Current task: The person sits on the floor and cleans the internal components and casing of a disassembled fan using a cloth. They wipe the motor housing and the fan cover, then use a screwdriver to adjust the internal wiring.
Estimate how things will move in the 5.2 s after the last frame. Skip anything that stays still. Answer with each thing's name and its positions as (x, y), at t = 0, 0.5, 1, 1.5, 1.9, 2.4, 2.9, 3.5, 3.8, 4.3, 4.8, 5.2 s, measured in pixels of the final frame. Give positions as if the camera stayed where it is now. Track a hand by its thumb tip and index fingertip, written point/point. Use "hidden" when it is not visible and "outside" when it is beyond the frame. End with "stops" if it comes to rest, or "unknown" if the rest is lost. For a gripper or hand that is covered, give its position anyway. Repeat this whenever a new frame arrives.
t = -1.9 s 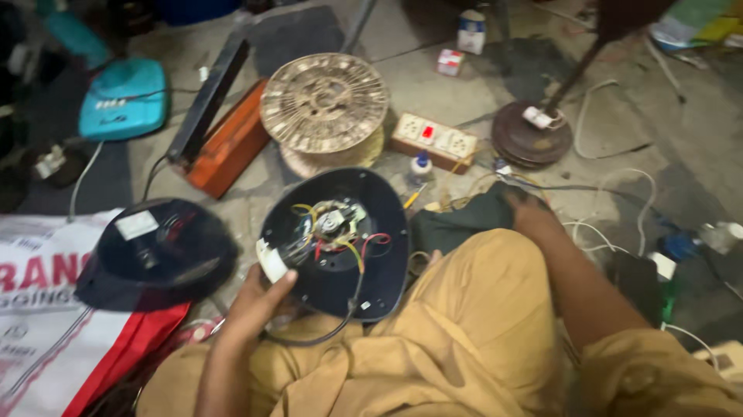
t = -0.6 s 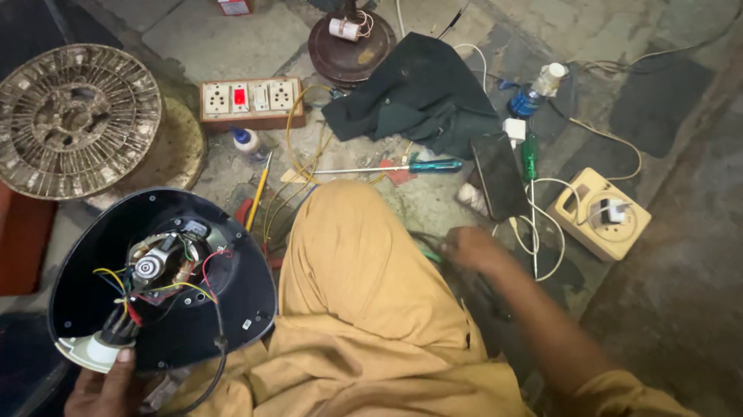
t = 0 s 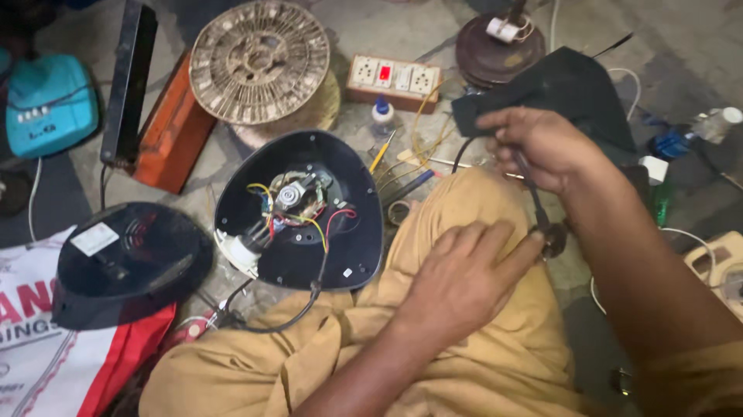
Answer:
black motor housing with exposed wiring: (300, 211) (300, 211) (300, 211) (300, 211) (300, 211) (300, 211) (308, 218) (320, 211) stops
black power plug with cord: (550, 239) (423, 171) (478, 56) (429, 61) (424, 67) (428, 75) (418, 89) (408, 90) stops
left hand: (509, 284)/(531, 240) (462, 180)/(426, 147) (208, 223)/(183, 219) (197, 251)/(206, 248) (198, 246)/(210, 245) (202, 245)/(215, 243) (244, 270)/(225, 250) (250, 257)/(253, 254) (251, 255)/(258, 252) (242, 251)/(256, 249) (256, 255)/(255, 247) (252, 262)/(242, 248)
right hand: (502, 137)/(484, 123) (456, 144)/(457, 113) (472, 60)/(489, 18) (432, 74)/(436, 46) (424, 87)/(434, 67) (429, 87)/(441, 59) (433, 77)/(433, 61) (390, 139)/(392, 143) (380, 151)/(380, 155) stops

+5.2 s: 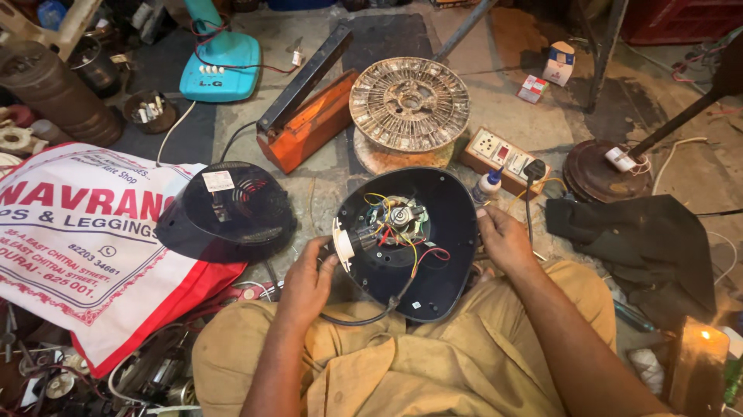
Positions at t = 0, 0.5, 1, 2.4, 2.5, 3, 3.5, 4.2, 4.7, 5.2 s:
left hand: (333, 256)/(327, 240) (330, 250)/(328, 250) (326, 246)/(332, 252) (329, 248)/(329, 252) (328, 250)/(328, 252) (325, 252)/(323, 250) (326, 249)/(323, 252) (322, 256)/(317, 242) (323, 281)/(315, 263) (350, 277)/(313, 249)
right hand: (479, 212)/(475, 217) (479, 212)/(474, 218) (481, 211)/(475, 216) (507, 199)/(503, 194) (529, 184)/(530, 178) (528, 180)/(548, 168) (532, 183)/(542, 182) (518, 164)/(515, 147) (464, 190)/(467, 181) (443, 207)/(443, 195)

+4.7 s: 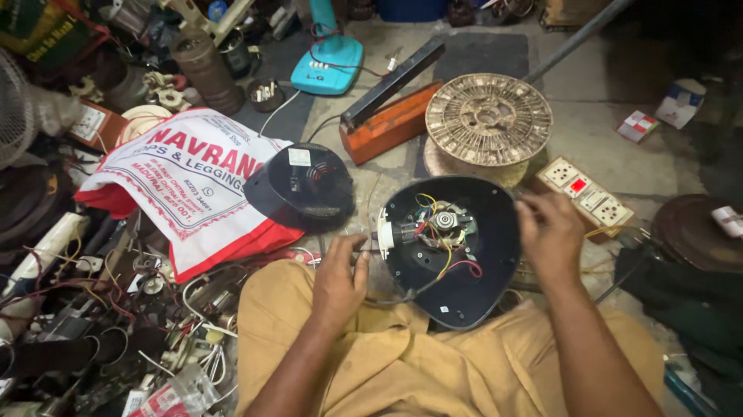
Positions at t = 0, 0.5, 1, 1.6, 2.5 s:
black motor housing with exposed wiring: (450, 250) (447, 250) (444, 223) (426, 219) (435, 222)
left hand: (365, 255)/(362, 238) (390, 263)/(365, 231) (377, 224)/(364, 189) (364, 235)/(343, 203) (307, 203)/(283, 229)
right hand: (516, 204)/(520, 196) (497, 223)/(500, 212) (492, 218)/(498, 203) (482, 221)/(503, 201) (509, 223)/(513, 206)

